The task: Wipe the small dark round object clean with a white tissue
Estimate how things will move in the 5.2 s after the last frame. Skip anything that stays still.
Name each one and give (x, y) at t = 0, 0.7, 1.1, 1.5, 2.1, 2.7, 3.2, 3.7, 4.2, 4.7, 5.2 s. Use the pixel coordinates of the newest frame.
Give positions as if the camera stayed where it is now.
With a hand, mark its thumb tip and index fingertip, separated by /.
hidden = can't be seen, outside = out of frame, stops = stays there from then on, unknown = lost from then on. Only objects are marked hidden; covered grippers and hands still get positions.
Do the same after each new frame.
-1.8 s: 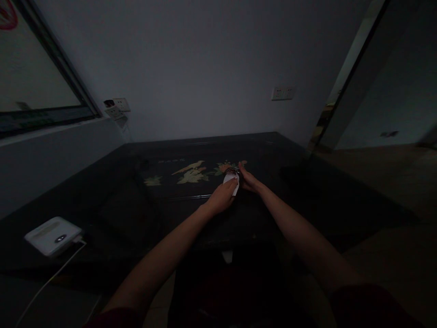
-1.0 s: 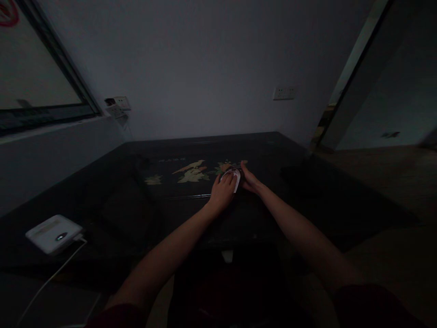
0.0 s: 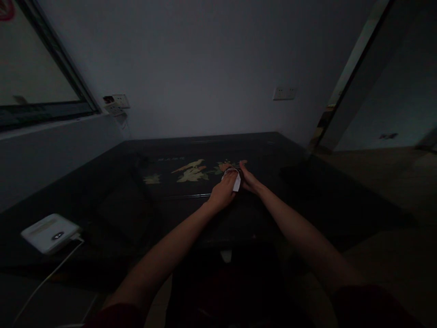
left hand: (233, 191)/(238, 174) (237, 191)/(241, 182) (236, 190)/(239, 175) (233, 192)/(238, 178) (235, 189)/(241, 177) (234, 194)/(238, 178) (237, 190)/(236, 186) (240, 186)/(239, 179) (231, 187)/(234, 179) (237, 188)/(242, 175) (237, 188)/(240, 180)

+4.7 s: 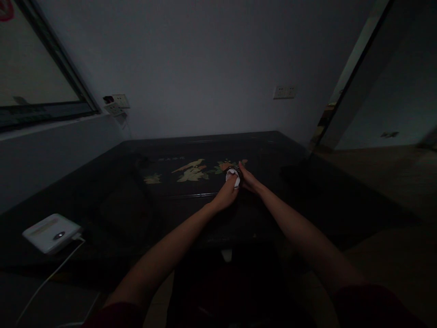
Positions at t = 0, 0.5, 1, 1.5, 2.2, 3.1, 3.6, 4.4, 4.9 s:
white tissue: (233, 178) (234, 180) (234, 180) (233, 178) (233, 180) (232, 178) (232, 178) (232, 176) (220, 168)
left hand: (237, 187)/(242, 175) (237, 188)/(240, 180) (232, 186)/(237, 176) (234, 189)/(240, 175) (235, 189)/(239, 180) (233, 191)/(238, 176) (234, 191)/(242, 179) (236, 185)/(238, 181) (214, 164)/(219, 165)

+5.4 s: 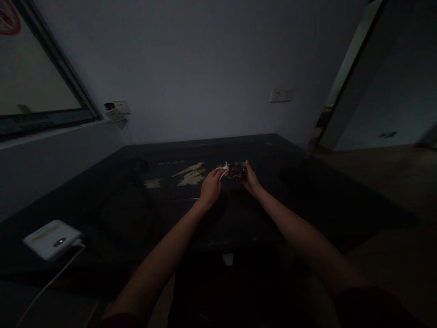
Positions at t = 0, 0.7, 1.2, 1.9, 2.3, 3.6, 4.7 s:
small dark round glass cup: (238, 171) (235, 172) (228, 182) (225, 177) stops
white tissue: (223, 170) (231, 193) (231, 193) (231, 193) (231, 193) (227, 170) (230, 173)
left hand: (219, 180)/(227, 170) (224, 173)/(229, 174) (227, 173)/(232, 176) (217, 170)/(222, 172) (220, 172)/(226, 174) (219, 173)/(222, 172) (226, 175)/(225, 174)
right hand: (246, 160)/(238, 165) (244, 161)/(234, 164) (230, 172)/(222, 171) (231, 180)/(233, 175) (232, 180)/(231, 181) (225, 174)/(223, 164) (231, 168)/(226, 165)

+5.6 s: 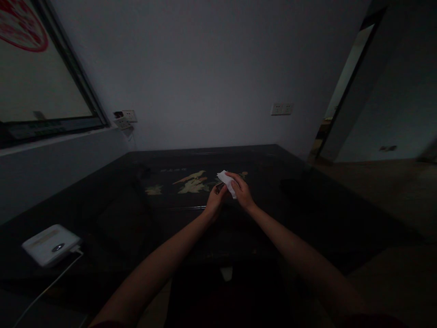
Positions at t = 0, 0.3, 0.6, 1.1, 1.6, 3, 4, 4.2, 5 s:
right hand: (230, 180)/(225, 174) (231, 180)/(226, 172) (230, 180)/(226, 171) (231, 181)/(228, 172) (238, 177)/(229, 175) (231, 179)/(229, 173) (234, 176)/(230, 178) stops

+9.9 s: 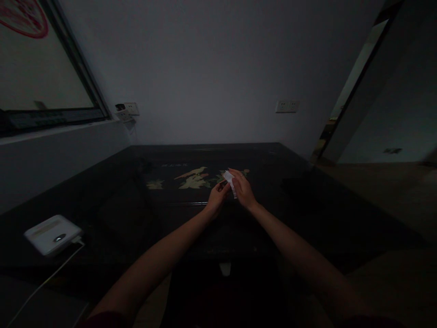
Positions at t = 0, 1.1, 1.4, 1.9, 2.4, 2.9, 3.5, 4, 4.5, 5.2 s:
right hand: (233, 178)/(225, 173) (232, 177)/(226, 173) (239, 172)/(232, 176) (232, 179)/(225, 174) (240, 172)/(233, 174) (231, 178)/(227, 173) (235, 175)/(230, 174) (237, 173)/(231, 175) (234, 177)/(226, 174) (239, 173)/(232, 177)

